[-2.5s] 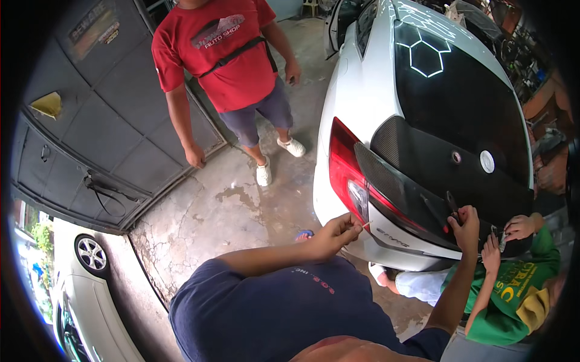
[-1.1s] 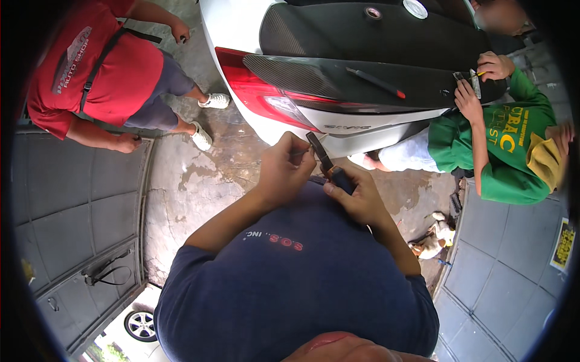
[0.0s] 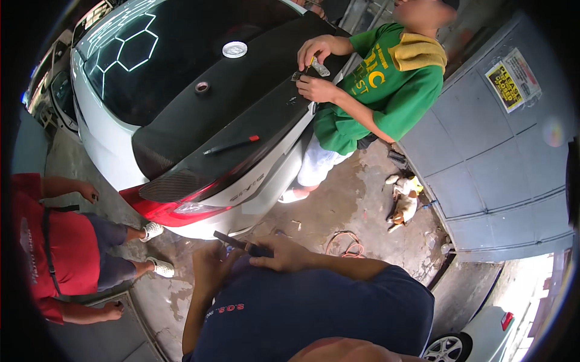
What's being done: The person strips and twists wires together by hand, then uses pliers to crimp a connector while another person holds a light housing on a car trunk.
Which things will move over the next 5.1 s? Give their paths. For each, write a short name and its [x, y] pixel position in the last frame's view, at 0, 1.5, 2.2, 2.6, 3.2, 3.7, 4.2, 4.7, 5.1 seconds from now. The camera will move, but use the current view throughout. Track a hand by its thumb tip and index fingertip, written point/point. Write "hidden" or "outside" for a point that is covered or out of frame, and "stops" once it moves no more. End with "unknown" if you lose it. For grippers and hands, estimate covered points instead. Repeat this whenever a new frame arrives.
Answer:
pliers with blue and orange handles: [245, 246] [234, 131] stops
red and black utility knife: [232, 145] [224, 145] [232, 218] [233, 217] [248, 221] [242, 214] [199, 198] [74, 237] [192, 219]
short thin electrical wire: hidden [200, 242] [213, 230] [220, 229] [243, 232] [242, 224] [221, 228] [208, 236] [198, 243]
left hand: [237, 252]/[224, 260] [200, 251]/[211, 249] [213, 239]/[212, 237] [220, 238]/[220, 239] [242, 242]/[243, 236] [246, 239]/[251, 231] [226, 233]/[233, 233] [201, 240]/[204, 236] [199, 242]/[201, 243]
right hand: [252, 266]/[248, 257] [235, 145]/[229, 138] [221, 234]/[221, 225] [225, 218]/[226, 212] [246, 228]/[247, 224] [242, 222]/[245, 219] [197, 210]/[205, 207] [125, 224]/[100, 214] [192, 234]/[188, 224]

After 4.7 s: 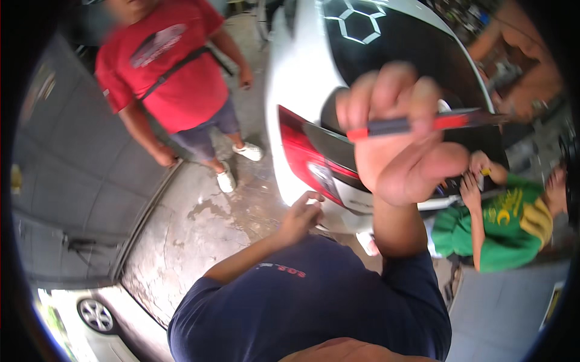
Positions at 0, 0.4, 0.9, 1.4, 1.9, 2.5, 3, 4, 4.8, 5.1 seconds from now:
red and black utility knife: [421, 124] [347, 187] [354, 196] [351, 204] [340, 216] [338, 219] [344, 215] [342, 218] [367, 211] [372, 213]
short thin electrical wire: [327, 207] [318, 203] [329, 209] [333, 200] [331, 202] [331, 207] [338, 205] [335, 209] [348, 229] [351, 219]
left hand: [319, 203]/[323, 204] [320, 203]/[319, 205] [333, 208]/[332, 209] [328, 208]/[328, 207] [326, 211]/[326, 208] [327, 214]/[327, 211] [334, 212]/[335, 211] [330, 212]/[332, 210] [345, 230]/[347, 226] [343, 226]/[345, 223]
right hand: [475, 179]/[415, 134] [329, 194]/[333, 186] [337, 205]/[338, 207] [351, 211]/[345, 204] [342, 220]/[339, 212] [340, 225]/[337, 217] [345, 219]/[341, 208] [344, 223]/[342, 212] [357, 217]/[351, 224] [364, 216]/[353, 225]

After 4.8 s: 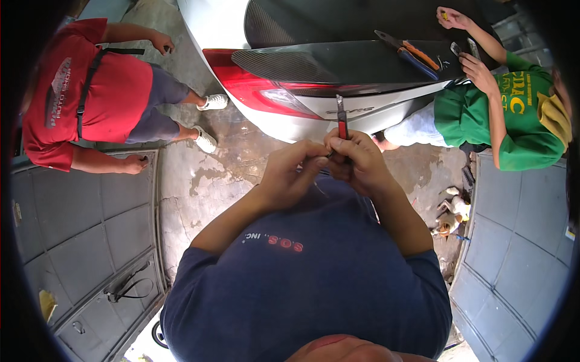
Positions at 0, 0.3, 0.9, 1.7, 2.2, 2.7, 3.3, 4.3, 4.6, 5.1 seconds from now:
red and black utility knife: [343, 127] [350, 126] [328, 152] [354, 148] [353, 128] [355, 126] [335, 150] [354, 158] [362, 134] [372, 100]
short thin electrical wire: [326, 157] [326, 143] [316, 141] [320, 138] [330, 149] [333, 150] [325, 137] [329, 147] [333, 176] [303, 139]
left hand: [323, 160]/[324, 153] [319, 155]/[321, 150] [309, 148]/[311, 144] [309, 142]/[311, 140] [325, 155]/[327, 150] [330, 157]/[329, 151] [319, 145]/[320, 142] [317, 150]/[318, 147] [321, 180]/[323, 176] [300, 146]/[308, 146]
right hand: [333, 139]/[329, 149] [341, 133]/[332, 148] [325, 158]/[323, 154] [326, 157]/[332, 153] [335, 137]/[342, 149] [336, 133]/[344, 153] [337, 152]/[333, 153] [333, 156]/[339, 153] [345, 182]/[338, 173] [372, 71]/[369, 52]

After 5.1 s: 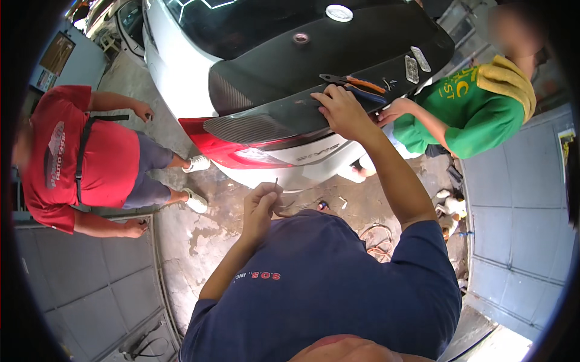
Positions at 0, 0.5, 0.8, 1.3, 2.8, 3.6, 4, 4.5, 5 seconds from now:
pliers with blue and orange handles: [353, 84] [353, 86] [365, 92] [306, 202] [343, 214] [346, 218] [380, 217] [367, 107] [356, 88]
red and black utility knife: [324, 138] [326, 108] stops
short thin electrical wire: [275, 186] [281, 188] [277, 189] [290, 190] [322, 196] [332, 205] [323, 205] [299, 193] [277, 193]
left hand: [273, 193]/[280, 192] [279, 197]/[279, 191] [277, 197]/[277, 194] [288, 194]/[287, 193] [318, 201]/[315, 205] [343, 222]/[325, 216] [337, 210]/[313, 213] [301, 214]/[309, 194] [273, 204]/[286, 198]
right hand: [323, 111]/[316, 96] [360, 94]/[362, 84] [369, 108]/[369, 109] [312, 220]/[311, 212] [345, 231]/[344, 228] [343, 236]/[341, 228] [377, 220]/[367, 230] [363, 130]/[376, 123] [360, 100]/[363, 90]

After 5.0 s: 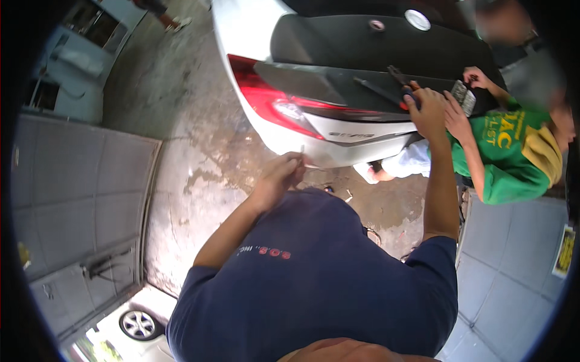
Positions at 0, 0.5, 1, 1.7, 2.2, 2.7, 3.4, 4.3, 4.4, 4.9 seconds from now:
red and black utility knife: [381, 92] [381, 92] [381, 92] [381, 92] [369, 88] [353, 120] [363, 117] [359, 87] [360, 86] [376, 90]
short thin electrical wire: [302, 154] [321, 153] [348, 150] [338, 143] [318, 126] [321, 124] [334, 132] [342, 139] [343, 139] [349, 138]
left hand: [294, 163]/[308, 162] [318, 163]/[329, 158] [344, 160]/[347, 171] [332, 147]/[336, 148] [320, 130]/[321, 128] [321, 133]/[322, 131] [328, 140]/[335, 144] [334, 150]/[327, 144] [334, 151]/[330, 145] [351, 145]/[353, 141]
right hand: [406, 99]/[412, 92] [332, 159]/[328, 149] [362, 154]/[359, 133] [340, 149]/[338, 143] [375, 98]/[376, 86] [338, 124]/[339, 120] [342, 127]/[339, 132] [360, 95]/[356, 83] [360, 95]/[357, 83] [366, 143]/[365, 135]

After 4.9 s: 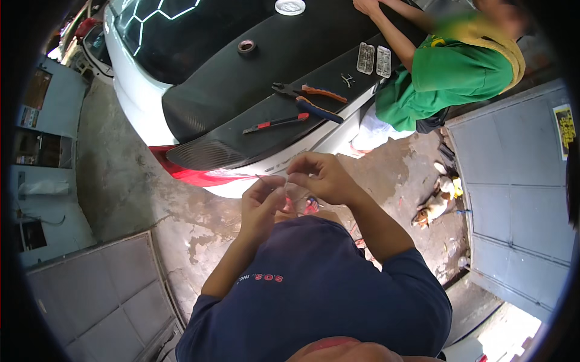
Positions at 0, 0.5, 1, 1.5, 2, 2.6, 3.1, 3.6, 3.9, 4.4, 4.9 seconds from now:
short thin electrical wire: [275, 185] [309, 186] [336, 176] [322, 175] [306, 166] [308, 161] [305, 167] stops
small metal contact strip: [347, 79] [347, 79] [347, 79] [347, 79] [347, 79] [347, 79] [343, 73] [340, 68] [366, 86] [348, 89] [341, 63]
left hand: [280, 190]/[281, 182] [306, 191]/[309, 192] [338, 182]/[335, 186] [335, 184]/[332, 186] [308, 174]/[307, 174] [308, 173]/[308, 165] [305, 178]/[305, 173] [303, 176]/[303, 169] [301, 176]/[301, 170] [300, 178]/[300, 172] [301, 171]/[303, 168]
right hand: [292, 182]/[289, 173] [316, 190]/[313, 185] [349, 178]/[348, 172] [351, 160]/[348, 155] [360, 112]/[361, 110] [357, 88]/[358, 84] [335, 80]/[339, 79] [345, 76]/[344, 71] [366, 94]/[365, 87] [349, 96]/[350, 91] [352, 75]/[351, 68]

